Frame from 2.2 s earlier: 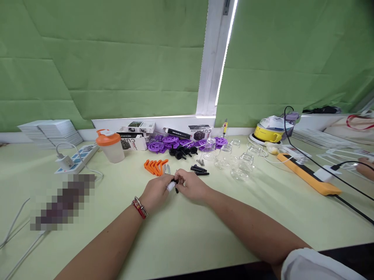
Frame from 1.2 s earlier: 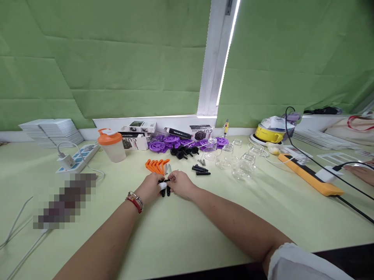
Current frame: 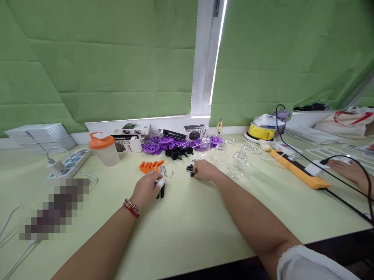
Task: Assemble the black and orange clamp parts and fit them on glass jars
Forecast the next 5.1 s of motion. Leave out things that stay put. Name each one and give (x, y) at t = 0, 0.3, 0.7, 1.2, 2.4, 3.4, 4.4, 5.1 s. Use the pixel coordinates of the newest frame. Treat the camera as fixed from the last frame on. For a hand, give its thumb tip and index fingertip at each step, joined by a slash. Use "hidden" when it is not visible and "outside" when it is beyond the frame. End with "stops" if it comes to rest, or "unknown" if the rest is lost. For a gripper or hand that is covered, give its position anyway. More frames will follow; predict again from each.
black plastic clamp lever: (193, 173) (183, 184) (175, 188) stops
left hand: (160, 181)/(163, 179) (165, 182)/(170, 178) (170, 186)/(177, 182) (170, 185)/(176, 182) (169, 185)/(176, 182) (170, 185)/(178, 181) (170, 185)/(178, 184) (171, 185)/(178, 184)
right hand: (197, 178)/(194, 176) (183, 187)/(182, 185) (175, 189)/(175, 187) (198, 164)/(194, 165) (195, 164)/(193, 167) (177, 176)/(174, 180) (176, 182)/(174, 184) (175, 182)/(174, 184)

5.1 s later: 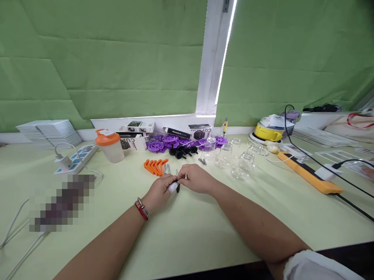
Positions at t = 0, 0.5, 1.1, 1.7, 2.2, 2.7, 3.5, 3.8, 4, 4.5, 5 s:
left hand: (176, 184)/(183, 183) (175, 184)/(183, 183) (176, 185)/(182, 182) (175, 184)/(181, 182) (176, 184)/(182, 183) (176, 184)/(181, 185) (176, 184)/(180, 186) (176, 184)/(183, 181) (176, 184)/(181, 185) (171, 182)/(179, 180) (171, 182)/(174, 186)
right hand: (180, 181)/(179, 182) (180, 182)/(178, 182) (208, 161)/(204, 161) (212, 167)/(208, 164) (187, 171)/(180, 163) (180, 180)/(178, 169) (180, 182)/(178, 174) (180, 182)/(178, 180) (179, 184)/(178, 184) (180, 181)/(177, 180) (200, 160)/(198, 159)

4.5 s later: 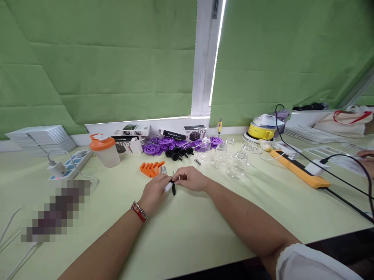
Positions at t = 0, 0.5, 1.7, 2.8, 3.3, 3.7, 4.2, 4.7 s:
black plastic clamp lever: (192, 171) (192, 171) (192, 171) (186, 168) (177, 183) (179, 188) (178, 191) (178, 193)
left hand: (168, 184)/(176, 182) (167, 185)/(171, 188) (160, 186)/(167, 186) (166, 180)/(167, 171) (173, 183)/(176, 181) (176, 187)/(179, 189) (175, 189)/(175, 194) (178, 191)/(176, 194)
right hand: (176, 183)/(173, 182) (195, 161)/(194, 160) (198, 173)/(197, 173) (189, 171)/(189, 172) (183, 177)/(181, 177) (195, 165)/(192, 166) (197, 167)/(194, 169) (200, 167)/(196, 169)

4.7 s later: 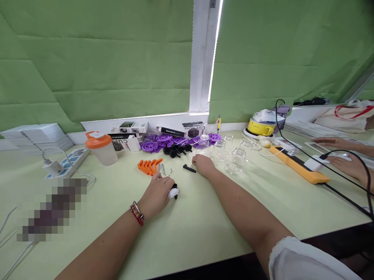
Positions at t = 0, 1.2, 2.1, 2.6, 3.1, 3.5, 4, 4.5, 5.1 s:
black plastic clamp lever: (175, 191) (173, 188) (174, 181) (173, 177) (174, 177) (174, 177) (174, 176) (175, 182) (175, 188)
left hand: (175, 189)/(173, 192) (174, 189)/(171, 192) (173, 181)/(173, 183) (172, 179)/(171, 180) (172, 179)/(171, 180) (172, 179)/(171, 179) (171, 179)/(170, 179) (171, 182)/(172, 184) (170, 189)/(172, 192)
right hand: (198, 164)/(194, 166) (175, 184)/(173, 185) (191, 165)/(191, 171) (208, 137)/(204, 145) (241, 120)/(227, 124) (277, 111)/(256, 111) (307, 104)/(275, 105) (216, 176)/(213, 175) (215, 177)/(214, 176)

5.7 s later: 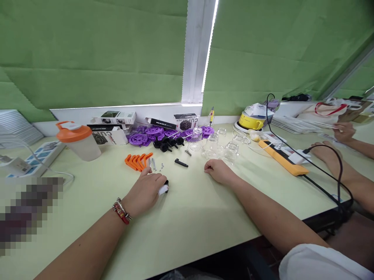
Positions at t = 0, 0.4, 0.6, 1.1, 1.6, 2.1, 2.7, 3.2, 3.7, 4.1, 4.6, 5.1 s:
small metal spring: (188, 153) (188, 153) (188, 153) (188, 153) (188, 153) (188, 153) (188, 153) (188, 154) (189, 155) (189, 159) (189, 155) (170, 169)
left hand: (155, 188)/(163, 189) (154, 187)/(162, 189) (157, 183)/(162, 186) (163, 180)/(167, 180) (162, 180)/(168, 181) (163, 180)/(168, 180) (164, 179)/(169, 180) (164, 179)/(166, 180) (165, 179)/(166, 180) (165, 179)/(166, 181) stops
right hand: (207, 170)/(205, 172) (170, 174)/(169, 175) (166, 177)/(165, 178) (167, 176)/(166, 176) (167, 177)/(166, 176) (167, 176)/(166, 175) (167, 176)/(166, 175) (188, 156)/(184, 153) (192, 159)/(190, 158) (192, 159)/(193, 161) (192, 154)/(192, 155) (173, 168)/(170, 159)

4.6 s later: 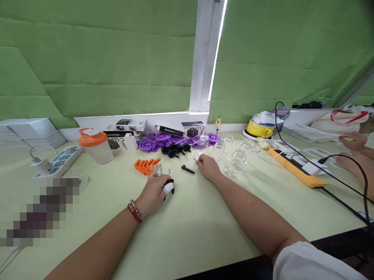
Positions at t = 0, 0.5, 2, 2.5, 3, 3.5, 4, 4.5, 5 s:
black plastic clamp lever: (171, 184) (173, 184) (173, 187) (173, 190) (170, 189) (170, 192) (170, 192) (170, 192) hidden
black plastic clamp lever: (188, 169) (188, 169) (188, 169) (188, 169) (188, 169) (188, 169) (185, 169) (177, 181) (178, 188)
small metal spring: (196, 161) (177, 173) hidden hidden hidden hidden hidden hidden hidden
left hand: (171, 184)/(172, 185) (173, 184)/(174, 187) (170, 184)/(175, 185) (168, 182)/(171, 184) (166, 184)/(171, 186) (164, 183)/(171, 183) (164, 180)/(169, 179) (169, 184)/(174, 169) (178, 188)/(177, 194)
right hand: (199, 161)/(199, 161) (180, 172)/(178, 164) (177, 183)/(176, 184) (176, 189)/(172, 187) (169, 197)/(170, 188) (193, 168)/(190, 169) (190, 172)/(190, 172) (184, 182)/(181, 183) (191, 166)/(188, 165)

